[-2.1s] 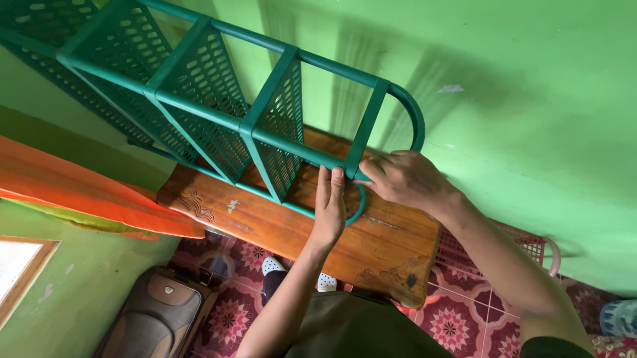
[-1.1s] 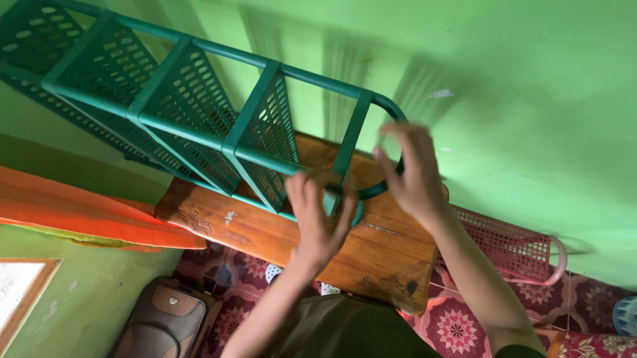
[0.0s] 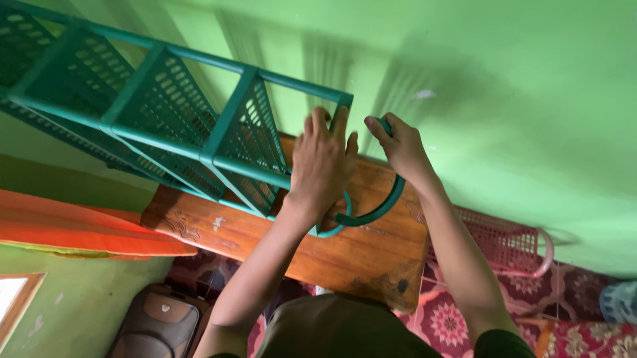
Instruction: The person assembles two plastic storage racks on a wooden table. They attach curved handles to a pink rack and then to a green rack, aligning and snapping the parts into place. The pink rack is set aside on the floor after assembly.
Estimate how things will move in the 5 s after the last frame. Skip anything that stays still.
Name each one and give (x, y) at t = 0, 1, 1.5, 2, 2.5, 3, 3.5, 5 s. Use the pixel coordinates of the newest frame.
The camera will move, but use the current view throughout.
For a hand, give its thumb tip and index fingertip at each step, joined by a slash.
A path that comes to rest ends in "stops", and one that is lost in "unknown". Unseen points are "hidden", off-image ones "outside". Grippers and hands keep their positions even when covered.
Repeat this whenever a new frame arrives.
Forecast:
green plastic storage rack: (164, 129) (168, 107) (168, 107) (168, 107) (168, 107) (168, 107) (168, 107) (149, 143)
green curved handle: (397, 189) (395, 197) (367, 216) (368, 207) (391, 190) (401, 173) (392, 166) (392, 166)
left hand: (356, 135)/(344, 104) (378, 240)/(373, 229) (338, 216)/(339, 202) (336, 212)/(334, 208) (368, 209)/(362, 204) (388, 193)/(377, 178) (376, 215)/(373, 218) (255, 188)/(238, 178)
right hand: (367, 118)/(385, 142) (389, 215)/(386, 209) (374, 231)/(373, 220) (391, 241)/(392, 230) (418, 223)/(422, 210) (428, 197)/(434, 188) (434, 211)/(438, 216) (301, 208)/(312, 203)

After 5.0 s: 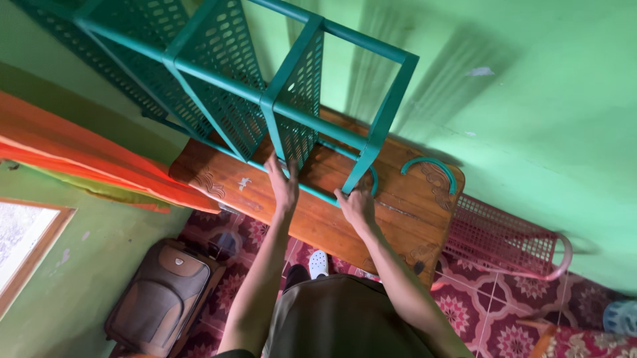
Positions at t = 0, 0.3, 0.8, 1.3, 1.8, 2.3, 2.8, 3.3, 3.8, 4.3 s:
green plastic storage rack: (229, 89) (226, 80) (244, 87) (248, 99) (228, 121) (201, 137) (202, 148) (237, 191) (268, 242) (266, 242)
green curved handle: (374, 179) (374, 179) (374, 179) (374, 179) (374, 179) (374, 179) (374, 179) (355, 273) (363, 287) (362, 283)
left hand: (294, 160)/(279, 148) (291, 160)/(284, 161) (295, 162)/(287, 156) (298, 158)/(291, 155) (296, 160)/(289, 151) (299, 167)/(290, 156) (301, 183)/(291, 167) (345, 277)/(331, 257) (345, 279)/(339, 261) (346, 287)/(337, 265)
right hand: (337, 187)/(347, 183) (338, 191)/(353, 177) (341, 193)/(349, 193) (342, 193)/(350, 188) (340, 189)/(349, 195) (341, 191)/(349, 195) (346, 197)/(355, 207) (342, 251)/(343, 248) (347, 277)/(352, 270) (349, 275)/(352, 267)

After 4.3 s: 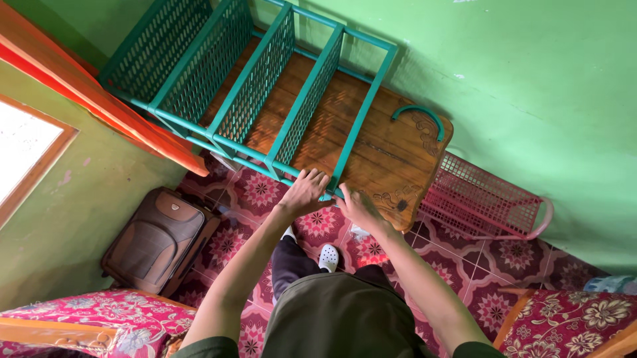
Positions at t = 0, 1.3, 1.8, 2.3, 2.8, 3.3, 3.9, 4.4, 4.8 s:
green plastic storage rack: (251, 92) (256, 84) (252, 80) (247, 90) (250, 81) (247, 69) (239, 22) outside outside
green curved handle: (348, 202) (349, 203) (351, 203) (349, 198) (365, 185) (407, 152) (448, 105) (463, 75) (474, 28)
left hand: (333, 204)/(326, 183) (320, 192)/(319, 165) (323, 206)/(320, 191) (302, 198)/(304, 188) (313, 197)/(314, 185) (334, 189)/(312, 173) (352, 147)/(315, 136) (357, 110)/(349, 91) (375, 67)/(368, 42)
right hand: (338, 197)/(341, 191) (334, 206)/(343, 194) (345, 202)/(345, 206) (342, 196)/(342, 202) (345, 187)/(373, 165) (376, 146)/(412, 120) (358, 154)/(381, 118) (373, 127)/(394, 85) (390, 88)/(412, 45)

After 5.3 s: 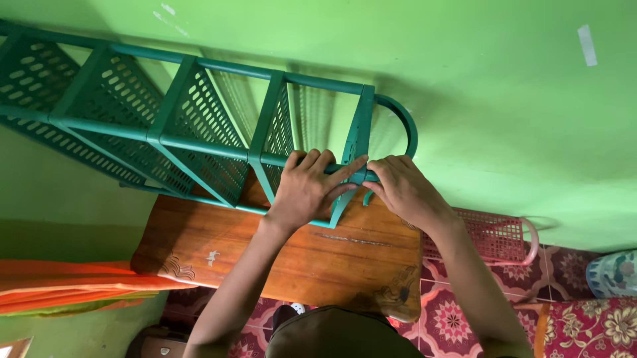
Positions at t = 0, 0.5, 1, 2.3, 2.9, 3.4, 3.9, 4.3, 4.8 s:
green plastic storage rack: (194, 129) (200, 128) (195, 125) (246, 122) stops
green curved handle: hidden (420, 84) (428, 114) (434, 267) (458, 191) (444, 139) (444, 129) (444, 132) (482, 185)
left hand: (355, 184)/(366, 156) (363, 180)/(369, 147) (360, 175)/(363, 143) (364, 230)/(372, 212) (381, 214)/(379, 197) (370, 187)/(366, 184) (369, 184)/(366, 180) (371, 182)/(361, 179) (386, 188)/(385, 193)
right hand: (364, 188)/(372, 167) (370, 181)/(381, 168) (368, 168)/(379, 163) (423, 213)/(428, 207) (423, 222)/(429, 218) (415, 184)/(422, 177) (415, 180)/(422, 174) (413, 181)/(424, 174) (424, 183)/(425, 187)

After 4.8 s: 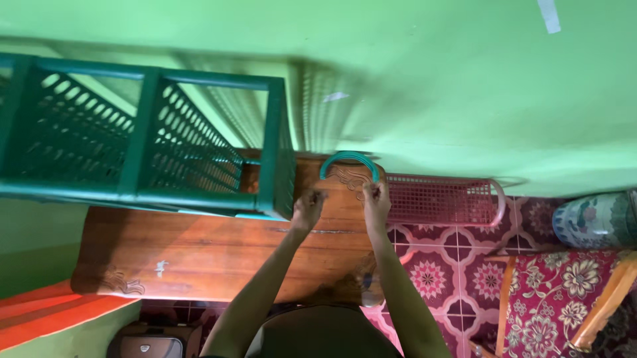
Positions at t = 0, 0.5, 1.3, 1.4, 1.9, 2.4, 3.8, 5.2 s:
green plastic storage rack: (110, 144) (110, 144) (117, 163) (110, 163) (106, 163) (106, 162) (137, 208) (131, 220)
left hand: (323, 193)/(323, 197) (320, 234)/(319, 237) (308, 215)/(282, 192) (309, 216)/(281, 190) (310, 217)/(278, 194) (289, 189)/(271, 193) (326, 197)/(309, 179) (330, 234)/(319, 180)
right hand: (365, 184)/(368, 187) (338, 200)/(342, 204) (295, 200)/(298, 184) (296, 199)/(301, 188) (296, 199)/(299, 189) (300, 208)/(292, 195) (328, 198)/(337, 168) (341, 170)/(332, 183)

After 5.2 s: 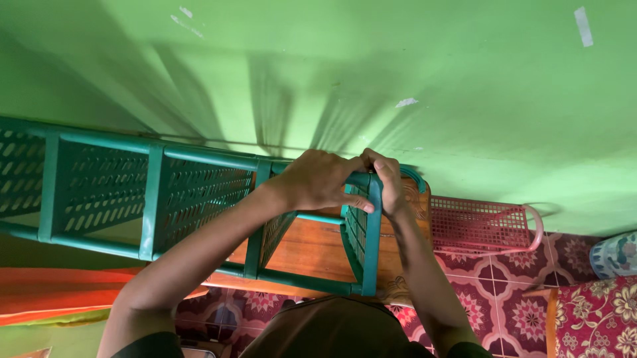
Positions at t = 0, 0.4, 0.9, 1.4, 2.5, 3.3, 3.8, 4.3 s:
green plastic storage rack: (194, 204) (190, 193) (188, 190) (188, 190) (177, 184) (180, 158) (176, 161) (189, 176)
left hand: (372, 215)/(358, 171) (370, 217)/(347, 186) (374, 209)/(336, 184) (365, 201)/(351, 155) (351, 233)/(338, 207) (206, 217)/(168, 210) (187, 214)/(182, 213) (197, 230)/(193, 232)
right hand: (379, 160)/(368, 175) (387, 162)/(370, 175) (394, 160)/(376, 176) (388, 139)/(371, 156) (349, 238)/(362, 214) (306, 249)/(329, 238) (243, 227)/(257, 223) (252, 239)/(264, 229)

